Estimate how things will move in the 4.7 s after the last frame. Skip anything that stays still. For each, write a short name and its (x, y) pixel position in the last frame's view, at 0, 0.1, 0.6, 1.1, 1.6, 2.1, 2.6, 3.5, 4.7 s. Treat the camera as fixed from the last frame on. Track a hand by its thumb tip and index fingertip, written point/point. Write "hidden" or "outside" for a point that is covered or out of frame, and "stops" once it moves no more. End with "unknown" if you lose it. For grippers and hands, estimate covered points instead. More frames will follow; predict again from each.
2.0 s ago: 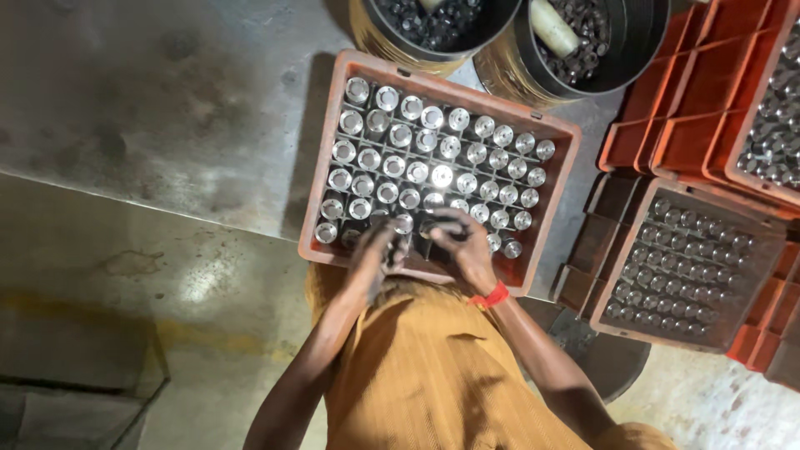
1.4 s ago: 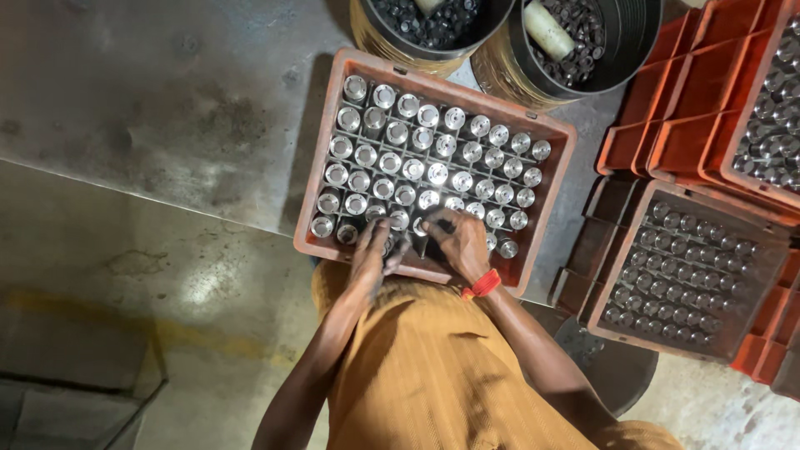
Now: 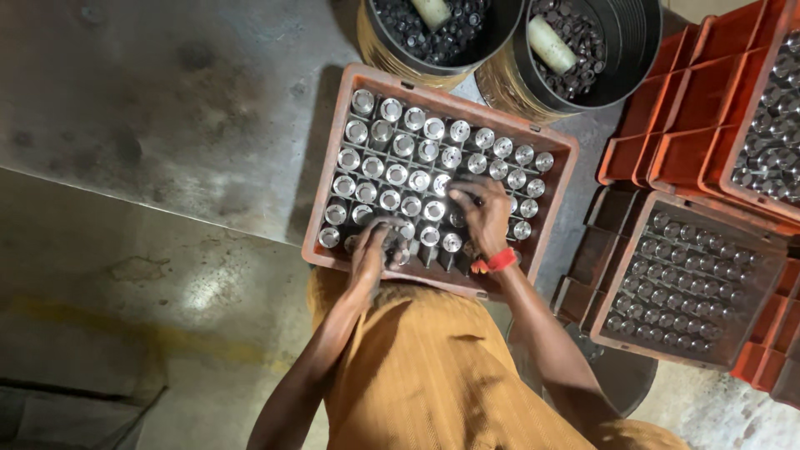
handful of small metal discs: (392, 247) (389, 244) (401, 237) (394, 236) (398, 240) (394, 244) (393, 250) (424, 255) (419, 262)
left hand: (387, 224)/(399, 226) (384, 222)/(392, 223) (411, 232)/(414, 216) (399, 217)/(407, 211) (405, 228)/(409, 221) (397, 230)/(403, 226) (393, 232)/(401, 229) (422, 233)/(438, 234) (424, 245)/(430, 248)
right hand: (450, 192)/(454, 185) (444, 184)/(450, 178) (419, 233)/(415, 222) (456, 153)/(460, 147) (465, 157)/(470, 149) (495, 108)/(499, 105) (524, 102)/(518, 82) (431, 220)/(425, 218) (455, 241)/(458, 231)

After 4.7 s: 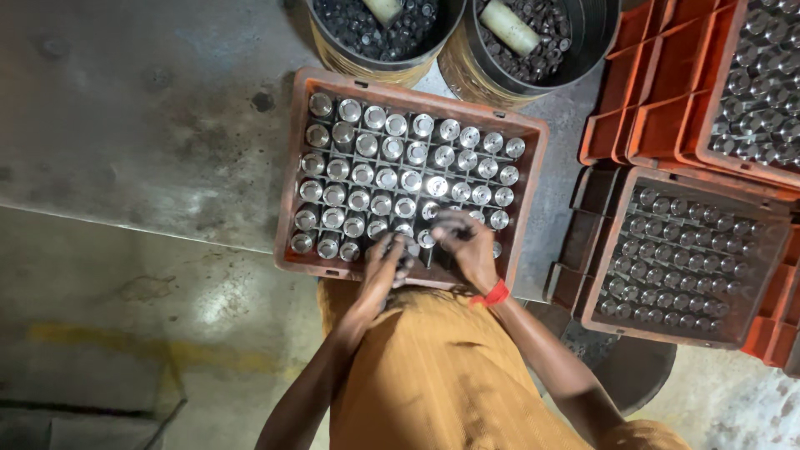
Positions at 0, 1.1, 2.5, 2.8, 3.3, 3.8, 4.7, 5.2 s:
handful of small metal discs: (401, 256) (383, 249) (395, 233) hidden hidden hidden (478, 172) (417, 260)
left hand: (404, 238)/(411, 241) (393, 234)/(398, 232) (353, 207)/(405, 196) (336, 212)/(379, 197) (344, 215)/(386, 202) (310, 231)/(358, 216) (369, 232)/(399, 226) (411, 238)/(426, 242)
right hand: (434, 231)/(437, 221) (437, 183)/(444, 178) (405, 228)/(403, 212) (458, 135)/(463, 126) (466, 115)/(475, 112) (487, 102)/(477, 74) (480, 146)/(466, 161) (434, 250)/(437, 235)

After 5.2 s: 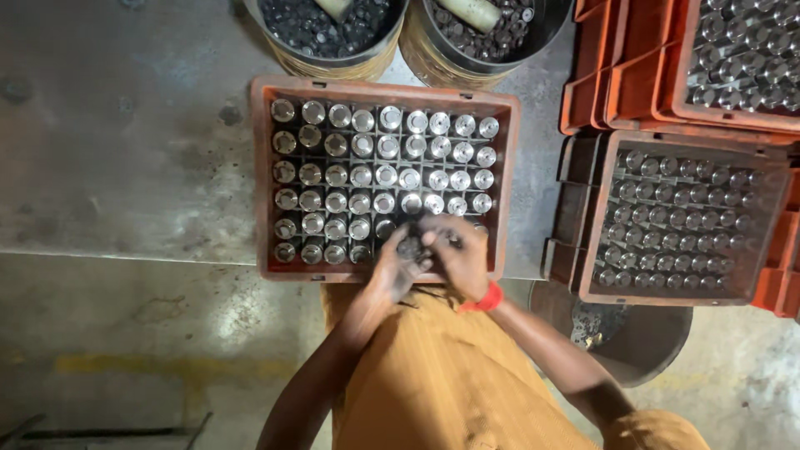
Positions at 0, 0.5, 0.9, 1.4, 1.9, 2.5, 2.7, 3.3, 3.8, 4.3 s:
handful of small metal discs: (412, 247) (398, 251) (413, 245) (395, 242) (394, 245) (394, 238) (396, 237) (398, 223) (402, 230) (415, 218)
left hand: (404, 226)/(420, 228) (397, 227)/(413, 219) (420, 235)/(428, 225) (388, 218)/(404, 219) (394, 223)/(399, 222) (391, 217)/(403, 214) (396, 217)/(400, 211) (387, 204)/(401, 206) (400, 206)/(407, 206) (419, 202)/(420, 192)
right hand: (425, 235)/(426, 219) (434, 229)/(439, 222) (435, 233)/(436, 223) (462, 192)/(460, 184) (441, 201)/(447, 196) (456, 183)/(459, 173) (448, 172)/(451, 165) (460, 160)/(464, 149) (457, 158)/(456, 144) (432, 204)/(429, 199)

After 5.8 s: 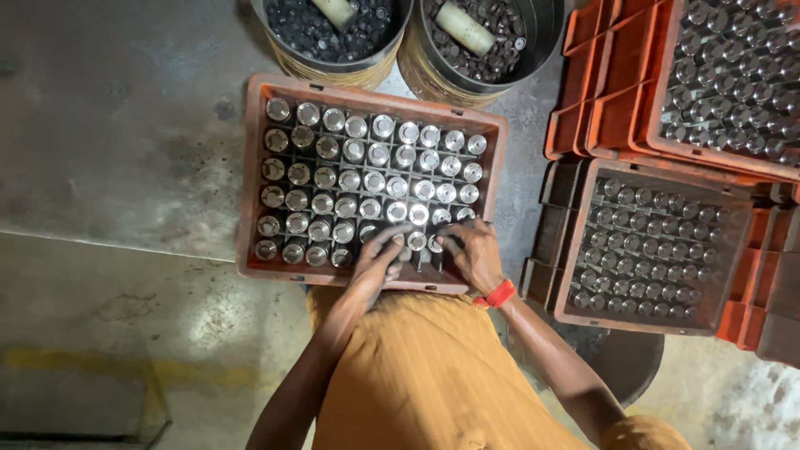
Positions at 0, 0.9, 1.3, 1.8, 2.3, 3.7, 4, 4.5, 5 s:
handful of small metal discs: (391, 256) (399, 249) (386, 250) (392, 238) hidden hidden hidden hidden hidden
handful of small metal discs: hidden hidden hidden hidden hidden hidden (478, 63) (479, 48) (528, 3)
left hand: (401, 242)/(410, 229) (409, 240)/(411, 228) (366, 217)/(400, 212) (360, 204)/(401, 195) (348, 213)/(388, 202) (313, 230)/(305, 234) (315, 226)/(310, 231) (318, 223)/(313, 230) (314, 228)/(308, 229)
right hand: (440, 241)/(441, 234) (436, 229)/(434, 219) (454, 204)/(454, 198) (431, 214)/(427, 204) (460, 175)/(457, 170) (452, 89)/(439, 70) (461, 96)/(433, 62) (463, 68)/(452, 22) outside

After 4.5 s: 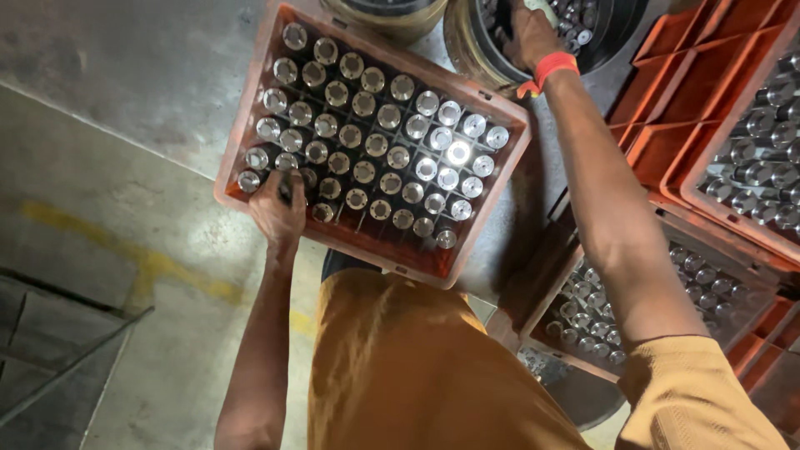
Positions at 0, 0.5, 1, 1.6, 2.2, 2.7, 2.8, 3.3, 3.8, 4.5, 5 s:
handful of small metal discs: (522, 31) outside (323, 196) (329, 199) (352, 215) (351, 222) (350, 224) (372, 248) (352, 228) stops
left hand: (296, 172)/(291, 177) (293, 176)/(290, 174) (324, 170)/(353, 176) (329, 174)/(345, 177) (363, 209)/(375, 195) (352, 199)/(359, 201) (354, 200)/(360, 205) (388, 239)/(406, 219) (358, 206)/(366, 213) (355, 209)/(364, 216) (361, 209)/(374, 209)
right hand: (498, 49)/outside outside (312, 176)/(315, 169) (459, 136)/(465, 130) (370, 223)/(375, 202) (424, 255)/(429, 249) (432, 239)/(438, 233) (402, 256)/(406, 231) (445, 219)/(453, 214) (428, 240)/(468, 227) (459, 230)/(487, 229)

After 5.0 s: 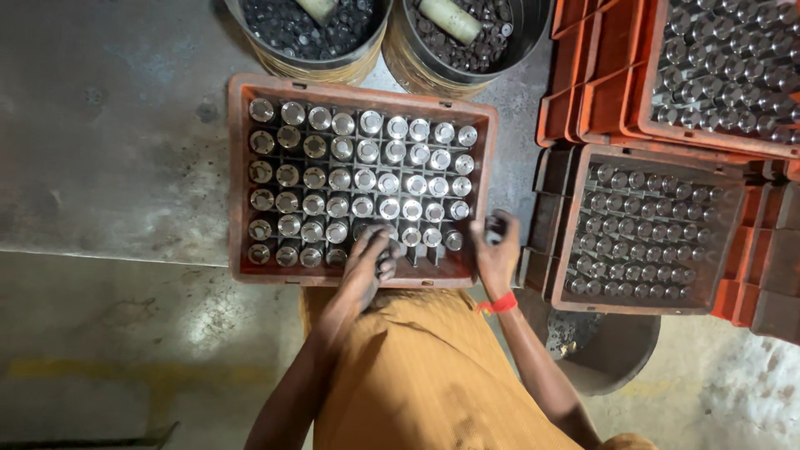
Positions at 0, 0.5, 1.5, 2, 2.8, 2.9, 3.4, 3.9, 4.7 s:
handful of small metal discs: (382, 256) (385, 254) (382, 248) (376, 247) (356, 251) (353, 249) (348, 243) (388, 232) hidden
left hand: (385, 234)/(395, 230) (386, 225)/(400, 226) (379, 222)/(389, 228) (374, 218)/(387, 221) (360, 230)/(366, 226) (354, 228)/(362, 224) (337, 218)/(356, 216) (279, 207)/(302, 200) (268, 155)/(240, 164)
right hand: (474, 223)/(497, 214) (442, 226)/(445, 213) (443, 203)/(445, 195) (469, 150)/(478, 144) (471, 125)/(487, 117) (475, 114)/(504, 111) (434, 177)/(425, 193) (401, 211)/(378, 208) outside

